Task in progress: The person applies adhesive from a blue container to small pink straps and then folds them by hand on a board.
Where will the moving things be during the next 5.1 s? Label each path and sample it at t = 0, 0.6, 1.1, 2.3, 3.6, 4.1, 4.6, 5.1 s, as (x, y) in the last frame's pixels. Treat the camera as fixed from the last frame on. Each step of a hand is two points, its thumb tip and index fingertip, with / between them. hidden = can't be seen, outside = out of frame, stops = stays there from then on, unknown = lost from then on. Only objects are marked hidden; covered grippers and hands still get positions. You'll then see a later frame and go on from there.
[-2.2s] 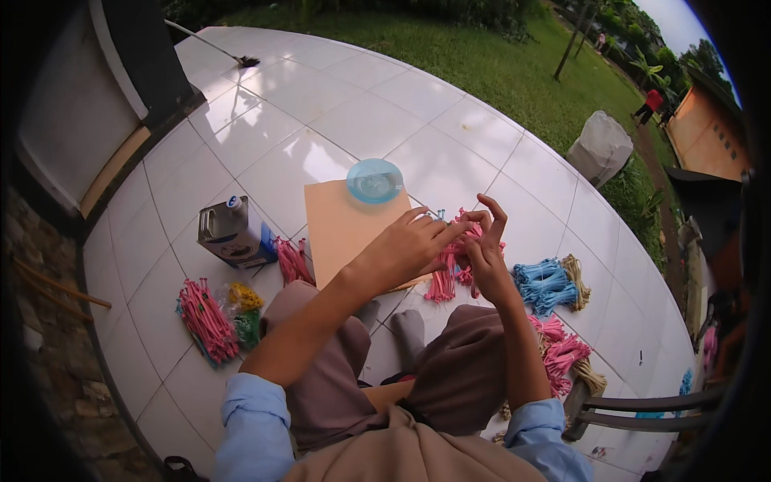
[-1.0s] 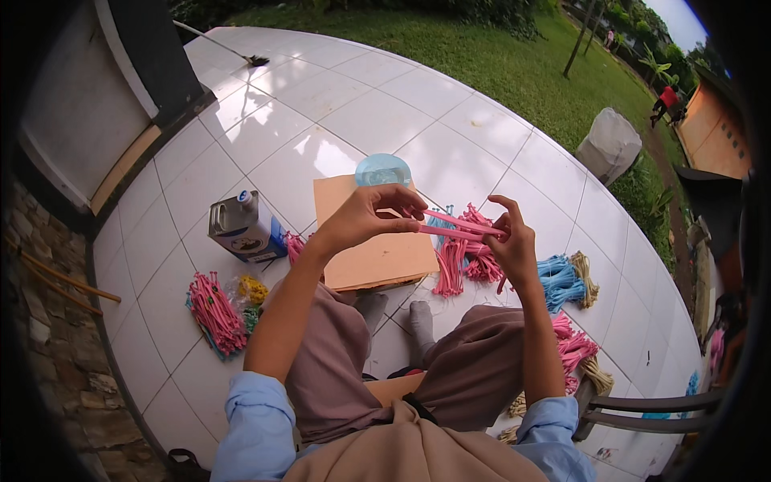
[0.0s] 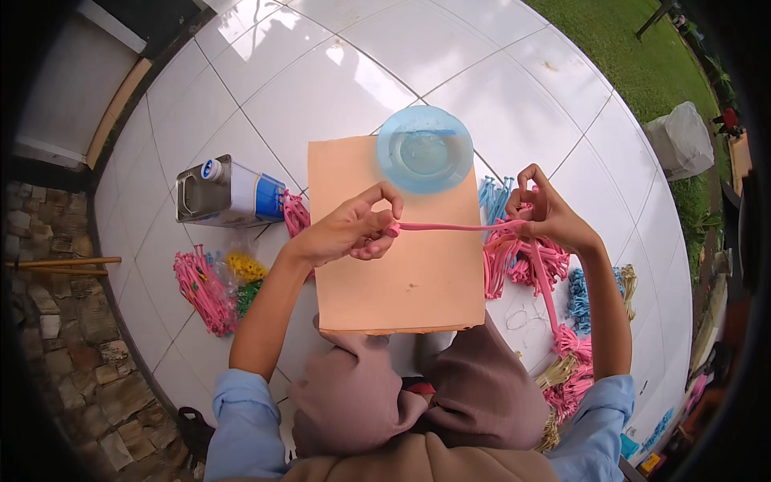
pink sandal strap: (494, 228) (492, 219) (493, 225) (466, 213) (464, 215) (455, 214) (469, 214) (457, 215)
left hand: (392, 208)/(394, 221) (409, 234)/(397, 210) (424, 235)/(431, 227) (407, 234)/(431, 214) stops
right hand: (516, 229)/(520, 192) (508, 223)/(511, 190) (507, 231)/(507, 193) (482, 240)/(501, 210) (487, 235)/(472, 202) (462, 215)/(434, 146) (447, 200)/(423, 151) (479, 240)/(468, 213)

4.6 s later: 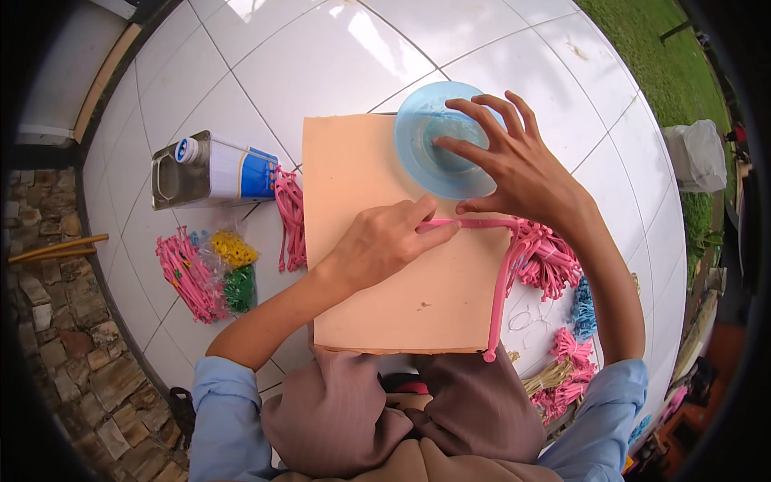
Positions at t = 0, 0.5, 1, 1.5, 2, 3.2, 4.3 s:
pink sandal strap: (494, 223) (481, 224) (486, 224) (474, 224) (494, 224) stops
right hand: (469, 202)/(448, 141) (503, 256)/(496, 226) (507, 254)/(487, 222) (508, 251)/(485, 218) (506, 224)/(500, 188) (452, 204)/(443, 136) (486, 160)/(471, 143)

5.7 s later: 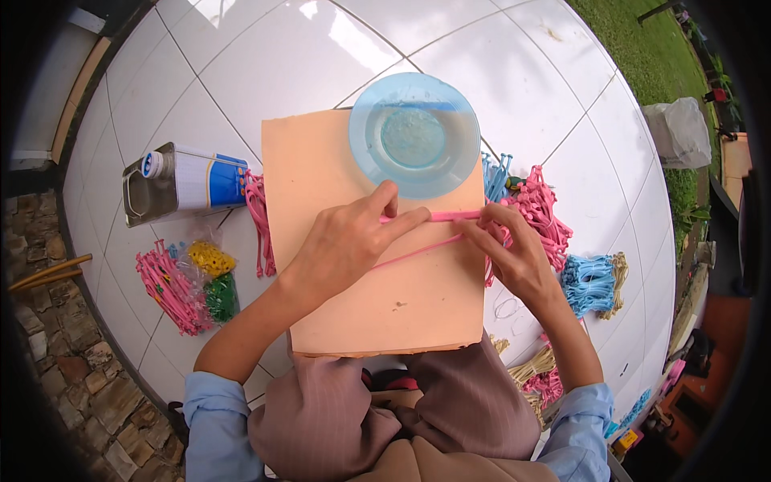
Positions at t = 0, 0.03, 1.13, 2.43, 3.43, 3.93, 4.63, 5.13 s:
pink sandal strap: (459, 217) (459, 217) (601, 361) (275, 214) hidden hidden hidden hidden
small blue and white can cap: (151, 165) (151, 165) (151, 165) (151, 165) (170, 153) (161, 160) (316, 186) (301, 204)
left hand: (392, 232)/(421, 211) (392, 232)/(421, 211) (520, 403)/(534, 374) (275, 231)/(262, 211) (185, 164)/(156, 155) (187, 161)/(166, 156) (184, 165)/(162, 156) (167, 172)/(149, 173)
right hand: (484, 244)/(464, 219) (483, 243)/(464, 218) (557, 361)/(627, 339) (289, 228)/(296, 212) (183, 160)/(166, 129) (182, 160)/(173, 144) (323, 187)/(315, 144) (219, 203)/(181, 133)

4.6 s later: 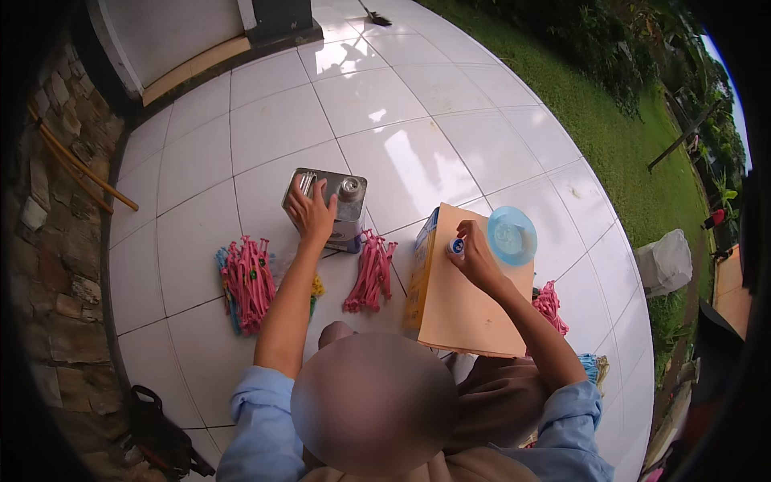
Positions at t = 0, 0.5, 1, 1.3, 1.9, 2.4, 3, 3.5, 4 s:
blue metal adhesive can: (330, 210) (331, 211) (329, 189) (377, 169) (502, 241) (510, 208) (507, 175) (484, 172) (473, 170)
left hand: (330, 198)/(319, 181) (315, 194)/(298, 185) (306, 167)/(278, 173) (346, 109)/(295, 104) (365, 217)/(373, 220) (415, 224)/(435, 211) (409, 203)/(375, 179) (432, 160)/(371, 129) (432, 149)/(387, 113)
right hand: (445, 253)/(453, 227) (348, 238)/(353, 176) (350, 221)/(375, 152) (375, 221)/(467, 127) (506, 237)/(592, 221) (566, 244)/(623, 214) (573, 235)/(602, 213) (517, 232)/(546, 215) (501, 228)/(525, 216)

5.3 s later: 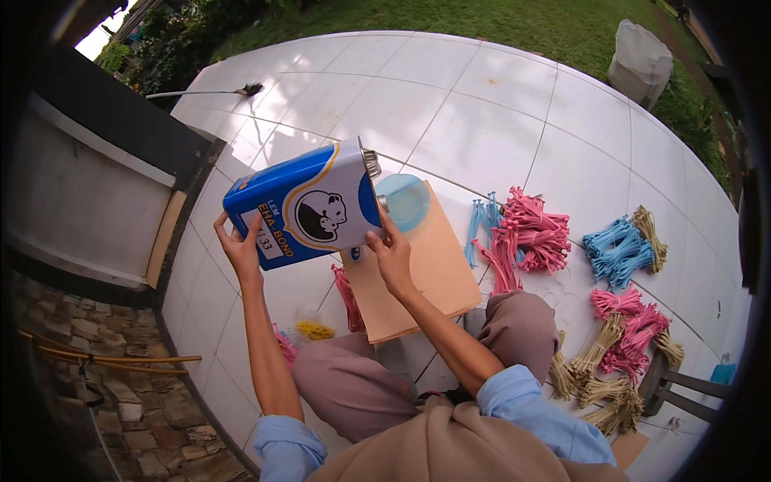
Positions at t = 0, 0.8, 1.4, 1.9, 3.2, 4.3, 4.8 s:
blue metal adhesive can: (305, 206) (303, 209) (297, 218) (304, 219) (296, 218) (267, 202) (254, 209)
left hand: (256, 214)/(228, 211) (254, 226)/(231, 225) (253, 245)/(242, 255) (258, 239)/(242, 249) (248, 236)/(227, 242) (253, 253)/(272, 233) (256, 254)/(279, 220)
right hand: (367, 234)/(377, 203) (363, 232)/(366, 199) (349, 236)/(343, 206) (361, 235)/(361, 205) (358, 235)/(361, 206) (294, 226)/(268, 211) (271, 239)/(277, 142)

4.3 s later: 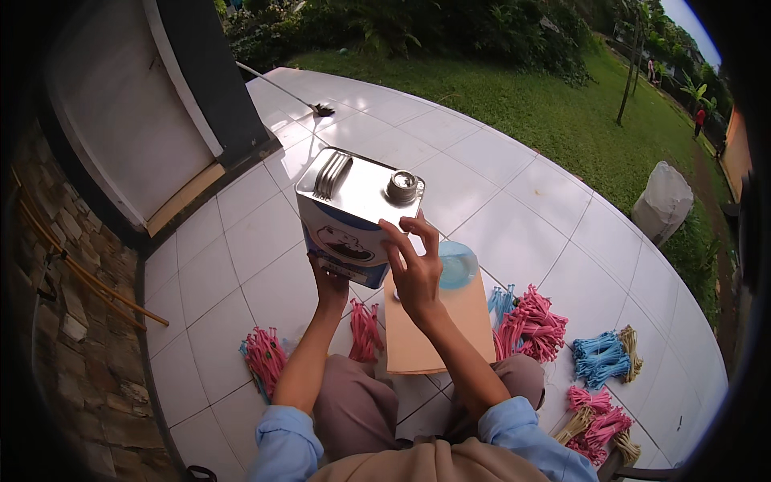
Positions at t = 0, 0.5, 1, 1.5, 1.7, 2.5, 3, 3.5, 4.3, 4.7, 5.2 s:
blue metal adhesive can: (355, 217) (342, 216) (305, 260) (299, 282) (301, 283) stops
small blue and white can cap: (401, 293) (401, 293) hidden hidden hidden (409, 287) (309, 253) stops
left hand: (307, 254)/(326, 245) (308, 256)/(340, 238) (262, 280)/(269, 277) (285, 293)/(276, 290) (290, 294)/(276, 290) (409, 294)/(399, 282) (315, 254)/(309, 253) (311, 256)/(306, 255) (518, 303)/(517, 293) (519, 356)/(517, 350) (511, 345)/(505, 333)
right hand: (391, 245)/(386, 224) (363, 248)/(419, 175) (304, 267)/(323, 207) (318, 290)/(313, 242) (322, 293)/(318, 246) (411, 297)/(410, 275) (319, 259)/(315, 247) (314, 258)/(309, 249) (546, 292)/(557, 296) (534, 328)/(538, 334) (513, 348)/(516, 346)

